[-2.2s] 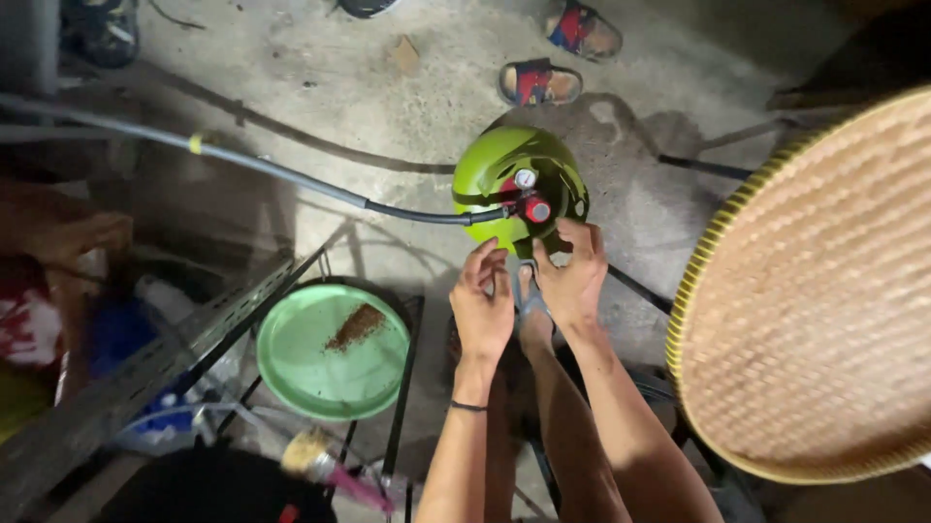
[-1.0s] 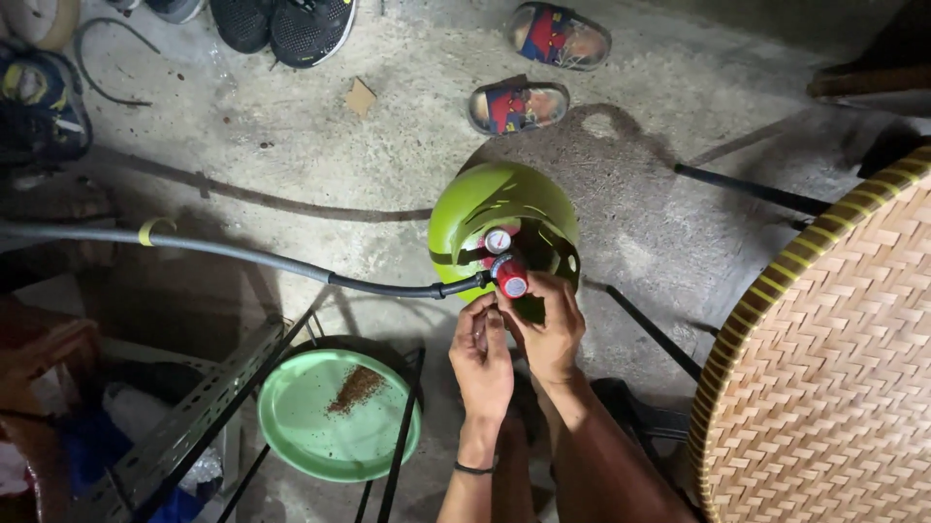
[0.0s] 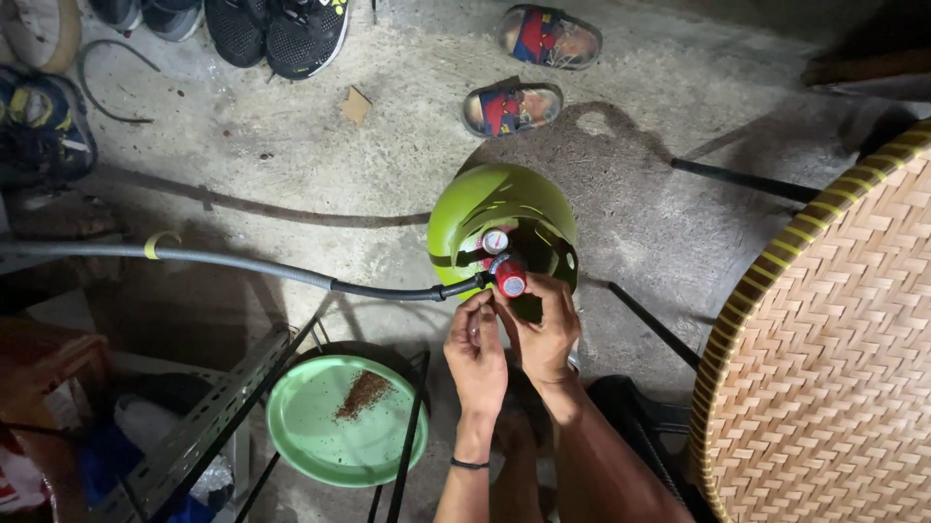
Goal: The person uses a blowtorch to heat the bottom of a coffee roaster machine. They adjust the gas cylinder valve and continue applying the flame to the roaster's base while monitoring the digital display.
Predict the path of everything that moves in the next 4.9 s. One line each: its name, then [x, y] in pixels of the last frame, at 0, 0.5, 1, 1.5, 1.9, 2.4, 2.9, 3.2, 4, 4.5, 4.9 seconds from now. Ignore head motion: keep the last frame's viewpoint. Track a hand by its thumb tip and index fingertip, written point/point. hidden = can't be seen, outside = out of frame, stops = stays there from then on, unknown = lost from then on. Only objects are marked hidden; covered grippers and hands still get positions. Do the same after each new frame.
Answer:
left hand: [481, 311]/[488, 294] [478, 310]/[484, 293] [472, 318]/[475, 301] [322, 519]/[330, 484] unknown
right hand: [499, 286]/[521, 285] [496, 287]/[520, 286] [490, 291]/[516, 283] [451, 438]/[452, 429] outside unknown

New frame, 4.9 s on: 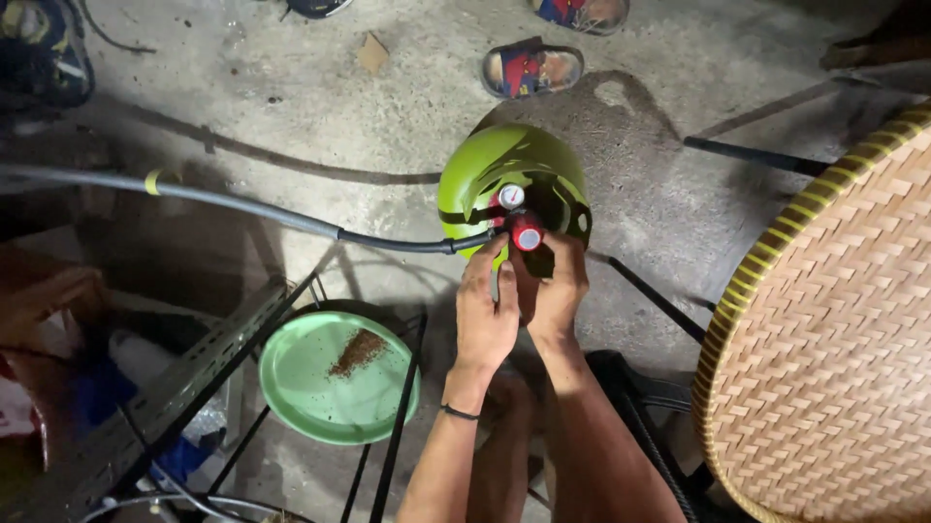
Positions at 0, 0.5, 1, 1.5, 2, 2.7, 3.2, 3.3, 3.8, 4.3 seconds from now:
red gas regulator knob: [528, 235] [526, 238] [528, 241] [528, 243] [516, 253] stops
left hand: [503, 265]/[507, 237] [511, 256]/[517, 232] [514, 257]/[519, 231] [513, 262]/[516, 234] [302, 431]/[283, 383] unknown
right hand: [515, 243]/[538, 233] [518, 248]/[539, 239] [518, 247]/[539, 237] [514, 249]/[537, 240] [447, 324]/[454, 320] unknown

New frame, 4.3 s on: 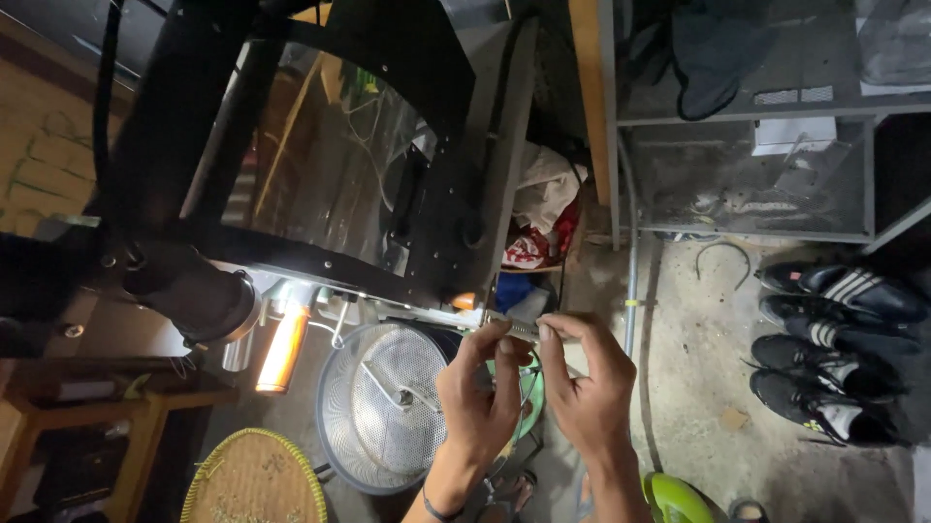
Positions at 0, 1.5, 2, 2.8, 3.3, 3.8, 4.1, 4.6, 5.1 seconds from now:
wooden-handled roaster sampling scoop: [284, 346] [284, 346] [289, 356] [275, 355] [276, 354] [294, 357] [293, 357] [249, 397] [254, 415]
left hand: [504, 343]/[509, 332] outside outside outside [9, 473]/outside [52, 461]/[4, 418] [63, 458]/[18, 411] [74, 452]/[23, 409] [77, 452]/[31, 405]
right hand: [545, 331]/[546, 320] [252, 391]/[286, 387] [265, 384]/[285, 381] [256, 366]/[272, 378] [250, 368]/[272, 370] [272, 359]/[289, 377] [271, 359]/[283, 377] [240, 424]/[234, 417] [247, 441]/[241, 437]

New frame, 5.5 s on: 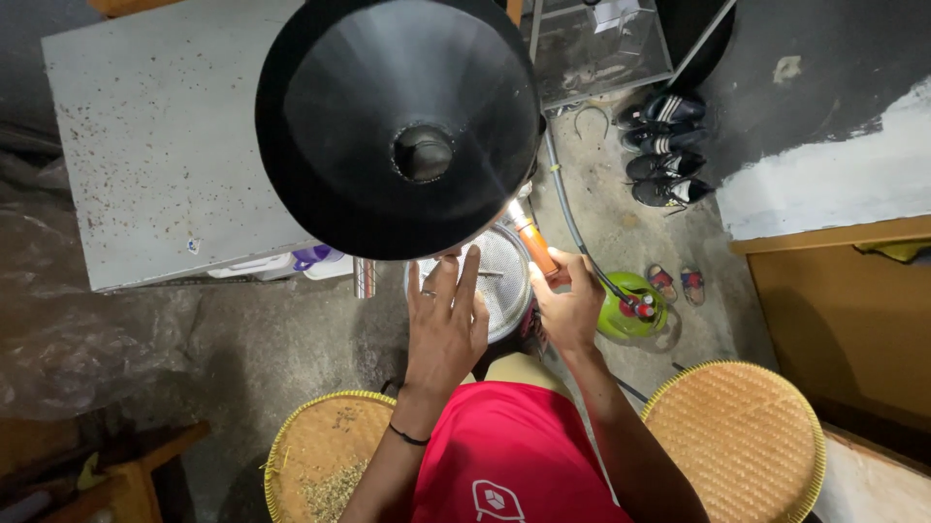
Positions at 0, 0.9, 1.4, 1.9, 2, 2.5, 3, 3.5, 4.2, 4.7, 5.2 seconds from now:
wooden-handled roaster sampling scoop: [537, 247] [526, 217] [523, 216] [527, 226] [528, 227] [536, 243] [536, 249] [533, 241] [518, 222] [524, 221] [533, 243]
right hand: [533, 266]/[551, 253] [527, 217]/[517, 219] [509, 215]/[518, 217] [514, 238]/[530, 232] [514, 246]/[532, 236] [530, 264]/[547, 245] [532, 266]/[547, 252] [530, 259]/[541, 247] [525, 213]/[515, 222] [509, 230]/[525, 218] [526, 263]/[545, 244]

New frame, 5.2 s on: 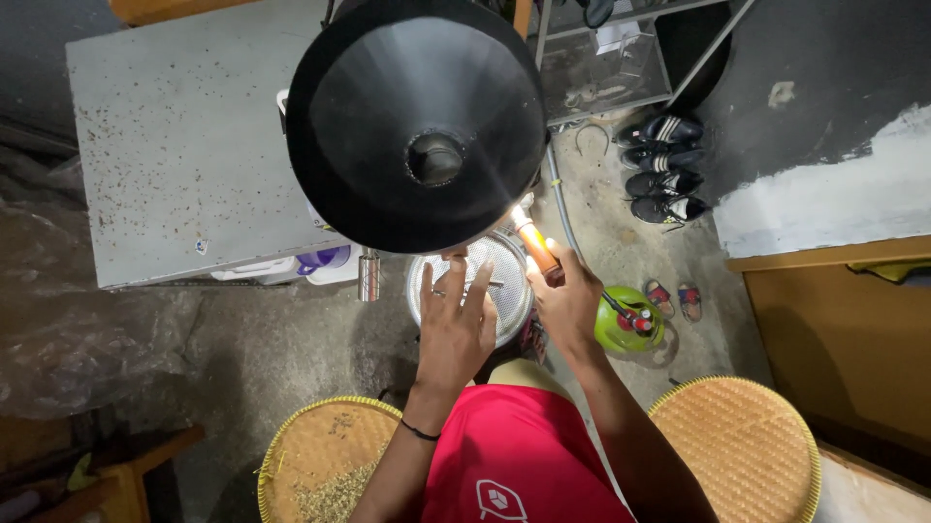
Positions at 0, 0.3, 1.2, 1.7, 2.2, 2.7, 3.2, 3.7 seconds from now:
wooden-handled roaster sampling scoop: [535, 245] [539, 253] [535, 248] [527, 224] [520, 221] [528, 229] [537, 250] [539, 256]
right hand: [528, 266]/[546, 247] [530, 268]/[547, 252] [529, 260]/[541, 252] [517, 233]/[529, 224] [518, 212]/[512, 216] [520, 245]/[532, 234] [530, 269]/[546, 253] [531, 267]/[547, 255]

